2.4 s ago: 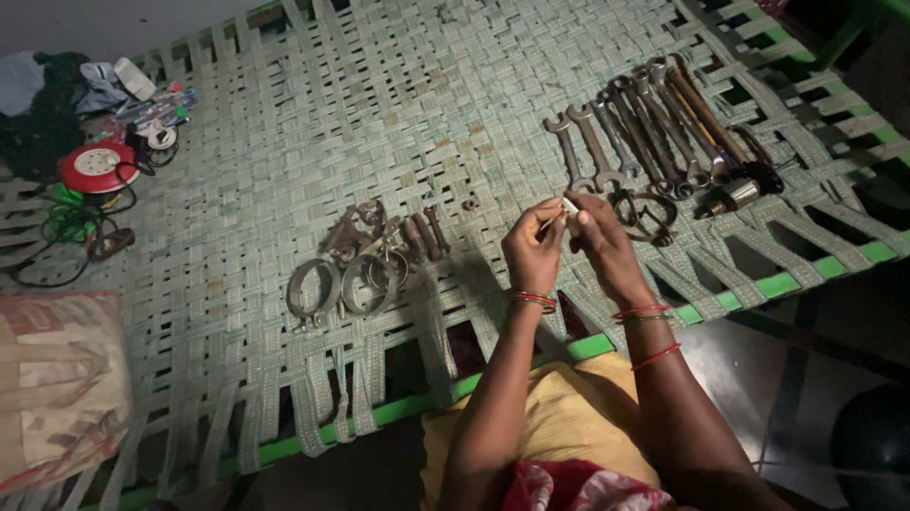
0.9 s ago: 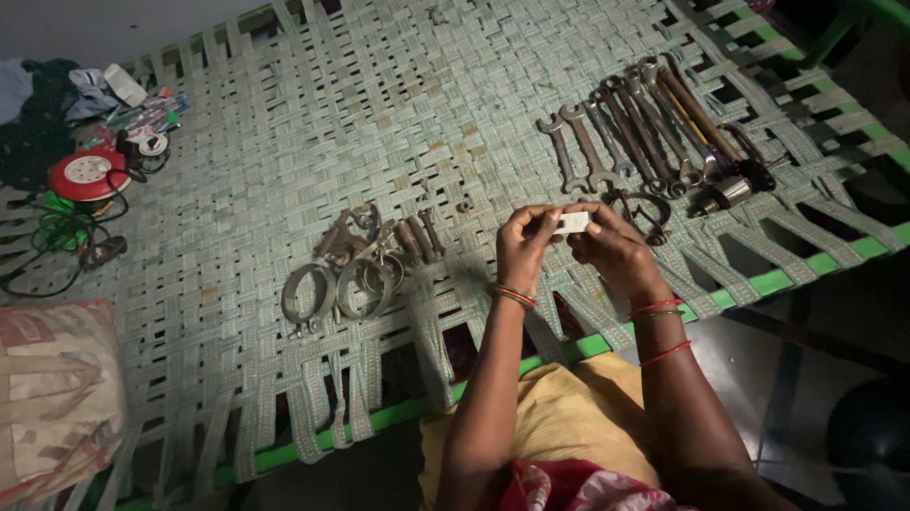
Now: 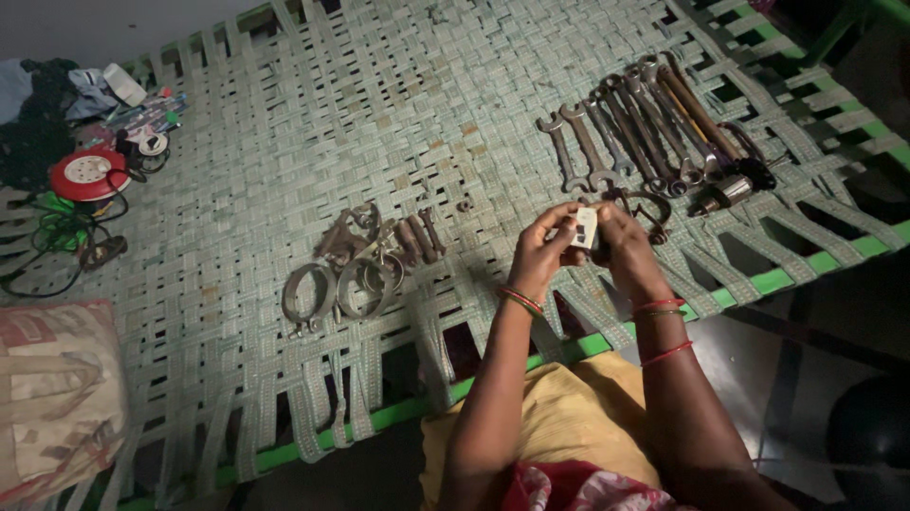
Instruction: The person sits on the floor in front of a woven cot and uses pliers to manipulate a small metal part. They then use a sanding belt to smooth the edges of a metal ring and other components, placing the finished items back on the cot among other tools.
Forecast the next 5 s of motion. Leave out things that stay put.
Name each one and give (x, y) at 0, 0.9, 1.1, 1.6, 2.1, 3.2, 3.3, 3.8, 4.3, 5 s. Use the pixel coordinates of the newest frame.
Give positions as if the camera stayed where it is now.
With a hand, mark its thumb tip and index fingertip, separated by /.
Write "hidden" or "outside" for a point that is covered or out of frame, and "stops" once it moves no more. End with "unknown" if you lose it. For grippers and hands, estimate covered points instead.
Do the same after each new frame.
small grey and white block: (586, 229) (590, 213) (596, 211) (608, 210) (687, 211) stops
small open-ended wrench: (431, 231) (431, 231) (431, 231) (431, 231) (431, 231) (431, 231) (431, 231) (431, 231) (431, 219) (464, 219)
left hand: (573, 223)/(581, 208) (585, 220)/(583, 194) (585, 211)/(582, 192) (596, 219)/(594, 195) (626, 238)/(628, 227) (581, 244)/(581, 226) (550, 252)/(553, 235) (462, 250)/(447, 234) (451, 241)/(444, 232) (475, 229)/(475, 231)
right hand: (603, 207)/(582, 218) (602, 208)/(593, 205) (596, 221)/(595, 201) (626, 205)/(621, 195) (700, 222)/(709, 221) (597, 234)/(592, 228) (565, 238)/(560, 232) (495, 270)/(488, 258) (501, 288)/(494, 254) (546, 238)/(547, 226)

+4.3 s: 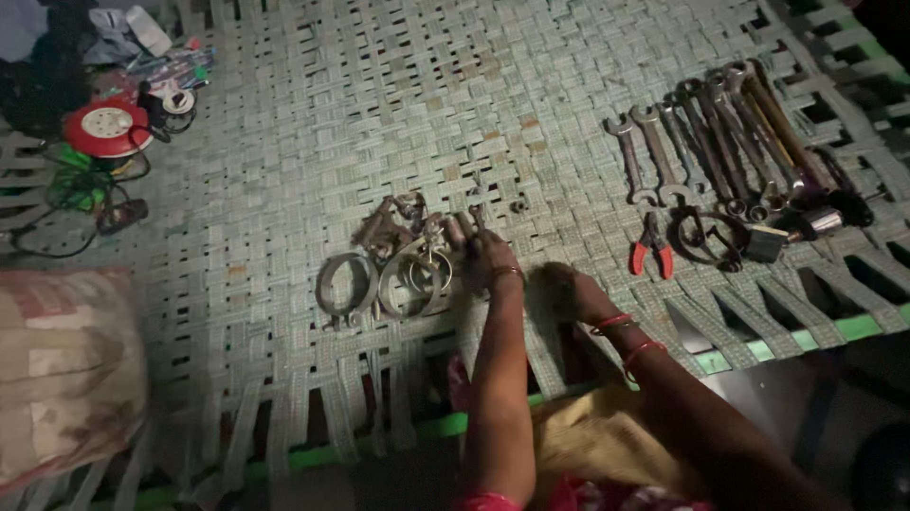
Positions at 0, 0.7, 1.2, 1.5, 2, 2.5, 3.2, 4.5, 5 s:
small open-ended wrench: (481, 224) (518, 229) (622, 246) (626, 251) (648, 259) (651, 254) stops
left hand: (498, 249)/(491, 238) (527, 240)/(526, 242) (607, 263)/(617, 264) (615, 260)/(612, 273) (635, 267)/(633, 268) (633, 266)/(633, 271) (642, 263)/(643, 273) (648, 269)/(641, 281) (650, 269)/(649, 267)
right hand: (552, 305)/(548, 270) (605, 259)/(605, 246) (640, 224)/(632, 229) (641, 230)/(638, 241) (678, 224)/(661, 229) (685, 223)/(660, 234) (688, 225)/(663, 238) (678, 227)/(661, 246) (671, 231)/(660, 238)

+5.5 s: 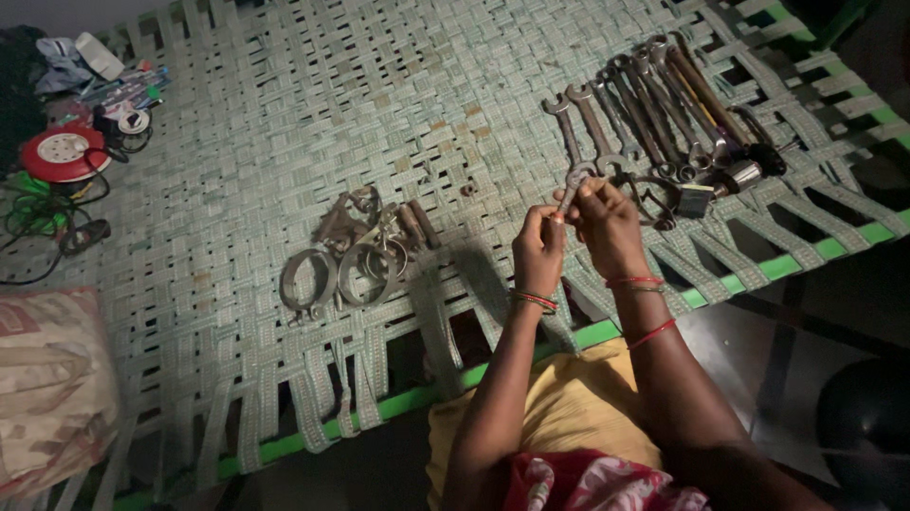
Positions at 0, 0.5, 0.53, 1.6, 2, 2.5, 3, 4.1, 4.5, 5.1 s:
small open-ended wrench: (567, 197) (562, 199) (560, 199) (520, 227) (538, 204) (521, 217) (536, 205) (548, 152) (551, 133) (551, 116)
left hand: (559, 214)/(560, 217) (542, 209)/(555, 222) (539, 208)/(554, 221) (498, 195)/(515, 189) (535, 204)/(544, 207) (511, 202)/(516, 199) (547, 219)/(551, 215) (524, 215)/(526, 190) (521, 207)/(520, 173) (528, 192)/(507, 163)
right hand: (584, 187)/(576, 192) (560, 212)/(563, 205) (557, 213)/(559, 205) (539, 253)/(537, 251) (551, 209)/(549, 223) (543, 245)/(542, 246) (553, 225)/(554, 221) (550, 166)/(553, 161) (553, 137)/(556, 132) (553, 139)/(556, 132)

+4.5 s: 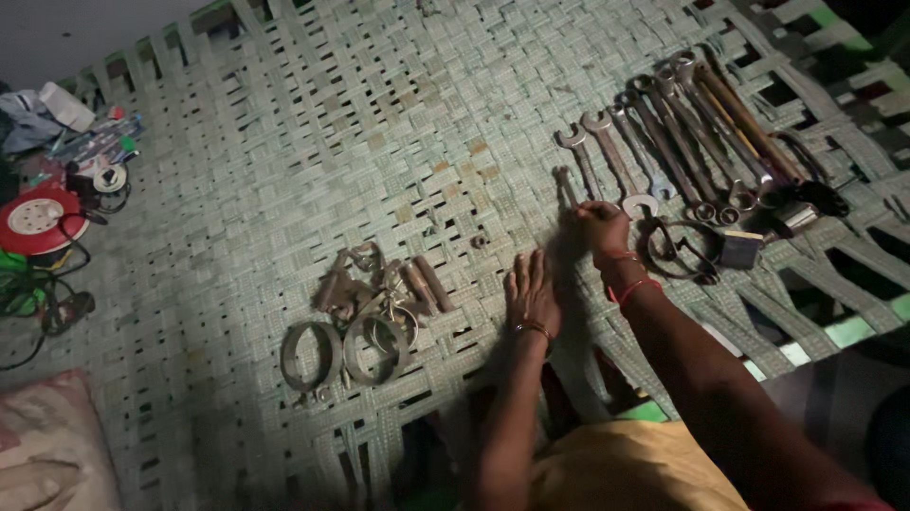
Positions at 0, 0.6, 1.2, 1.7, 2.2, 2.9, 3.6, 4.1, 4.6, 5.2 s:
small metal nut: (478, 241) (478, 241) (478, 241) (498, 255) (519, 270) (556, 289) (559, 286) hidden hidden hidden
left hand: (547, 292)/(544, 255) (555, 277)/(529, 245) (543, 289)/(530, 249) (493, 259)/(489, 245) (531, 275)/(528, 265) (564, 291)/(564, 290) (563, 293)/(562, 285) (577, 305)/(578, 296) (574, 309)/(571, 298) (523, 326)/(510, 305)
right hand: (577, 209)/(580, 203) (578, 212)/(580, 204) (563, 239)/(567, 212) (549, 299)/(551, 270) (565, 302)/(564, 282) (575, 318)/(569, 301) (578, 310)/(581, 298) (618, 241)/(629, 233) (600, 259)/(612, 247) (583, 321)/(575, 300)

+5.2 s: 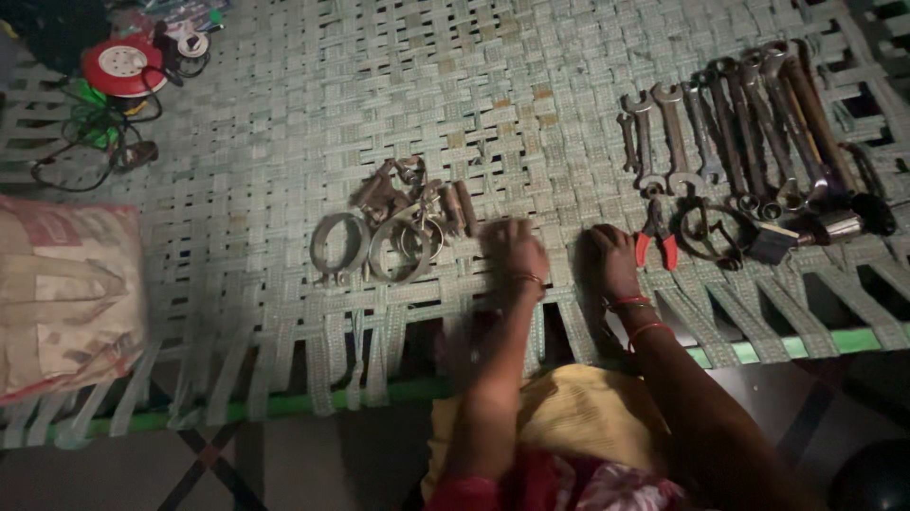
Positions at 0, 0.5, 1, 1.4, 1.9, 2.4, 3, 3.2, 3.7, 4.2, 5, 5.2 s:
wide metal ring clamp: (401, 251) (397, 252) (430, 214) (552, 235) (580, 244) (607, 231) (566, 238) (574, 237) (567, 236) (535, 244) (536, 203) (537, 205)
left hand: (536, 246)/(529, 224) (434, 246)/(425, 242) (442, 219)/(451, 222) (530, 221)/(542, 234) (560, 232)/(567, 254) (566, 232)/(571, 251) (548, 228)/(552, 241) (553, 233)/(555, 237) (538, 252)/(546, 267) (499, 236)/(533, 255) (493, 235)/(511, 245) (498, 241)/(513, 248)
right hand: (592, 251)/(590, 231) (589, 253)/(587, 233) (584, 245)/(587, 236) (574, 233)/(580, 203) (602, 237)/(592, 212) (620, 219)/(613, 196) (565, 229)/(551, 212) (582, 233)/(560, 210) (587, 237)/(559, 208) (537, 232)/(513, 217) (544, 226)/(535, 231) (528, 242)/(524, 248)

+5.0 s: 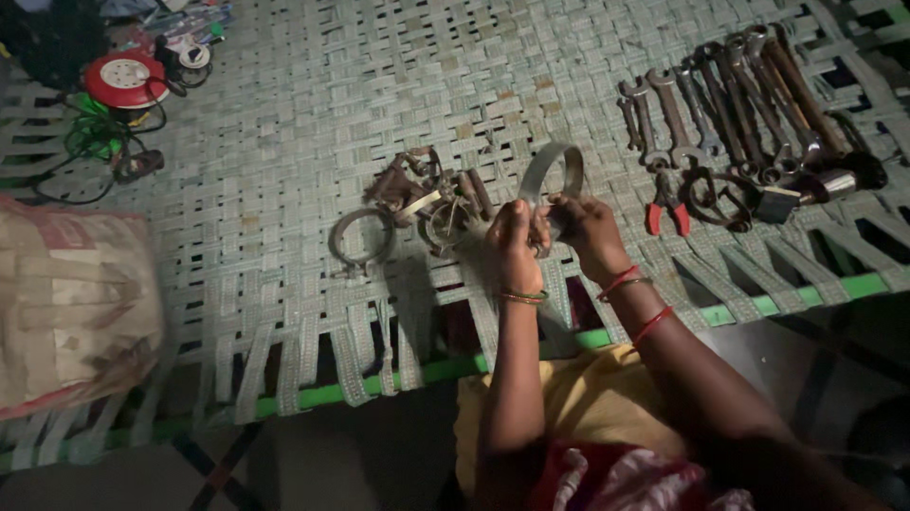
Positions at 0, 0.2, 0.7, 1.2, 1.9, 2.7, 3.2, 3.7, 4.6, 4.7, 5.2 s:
wide metal ring clamp: (552, 179) (554, 180) (567, 182) (583, 214) (567, 200) (589, 186) (591, 217) (585, 231) (603, 136) (610, 136) (608, 205)
left hand: (518, 204)/(535, 215) (525, 209)/(538, 217) (539, 209)/(552, 222) (553, 209)/(562, 229) (541, 207)/(551, 227) (581, 218)/(572, 206) (564, 215)/(572, 216) (570, 213)/(552, 203) (581, 135)/(569, 135) (587, 128)/(577, 131) (575, 178)/(569, 186)
right hand: (562, 200)/(552, 206) (547, 216)/(543, 223) (558, 216)/(555, 219) (597, 191)/(593, 173) (569, 222)/(566, 223) (571, 226)/(559, 226) (611, 194)/(609, 187) (576, 223)/(566, 210) (603, 185)/(600, 197) (603, 186)/(596, 192) (630, 175)/(629, 155)

